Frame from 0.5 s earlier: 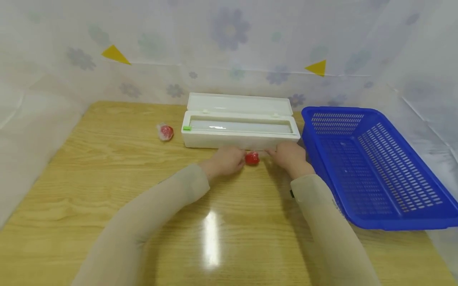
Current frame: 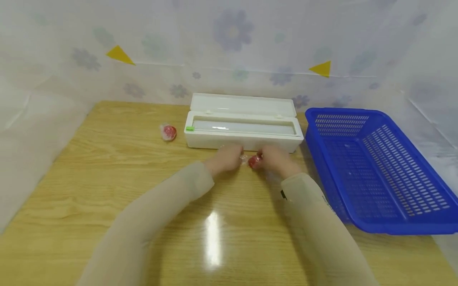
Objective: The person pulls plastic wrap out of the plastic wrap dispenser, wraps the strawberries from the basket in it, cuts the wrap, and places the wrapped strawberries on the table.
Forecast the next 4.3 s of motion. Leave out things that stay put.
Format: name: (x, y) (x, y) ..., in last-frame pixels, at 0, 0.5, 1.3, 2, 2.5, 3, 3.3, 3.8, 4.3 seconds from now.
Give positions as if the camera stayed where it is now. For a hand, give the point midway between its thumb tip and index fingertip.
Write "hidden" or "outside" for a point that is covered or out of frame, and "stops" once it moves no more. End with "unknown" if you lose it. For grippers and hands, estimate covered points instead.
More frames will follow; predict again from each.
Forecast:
red strawberry in plastic wrap: (255, 161) (254, 157) (249, 142) (243, 133) (249, 132) (247, 136) (244, 135) (197, 117) (147, 126)
left hand: (244, 158) (242, 158) (246, 139) (243, 128) (248, 134) (248, 130) (246, 129) (197, 114) (145, 118)
right hand: (257, 164) (256, 161) (250, 146) (255, 137) (259, 127) (250, 130) (247, 131) (242, 130) (243, 140)

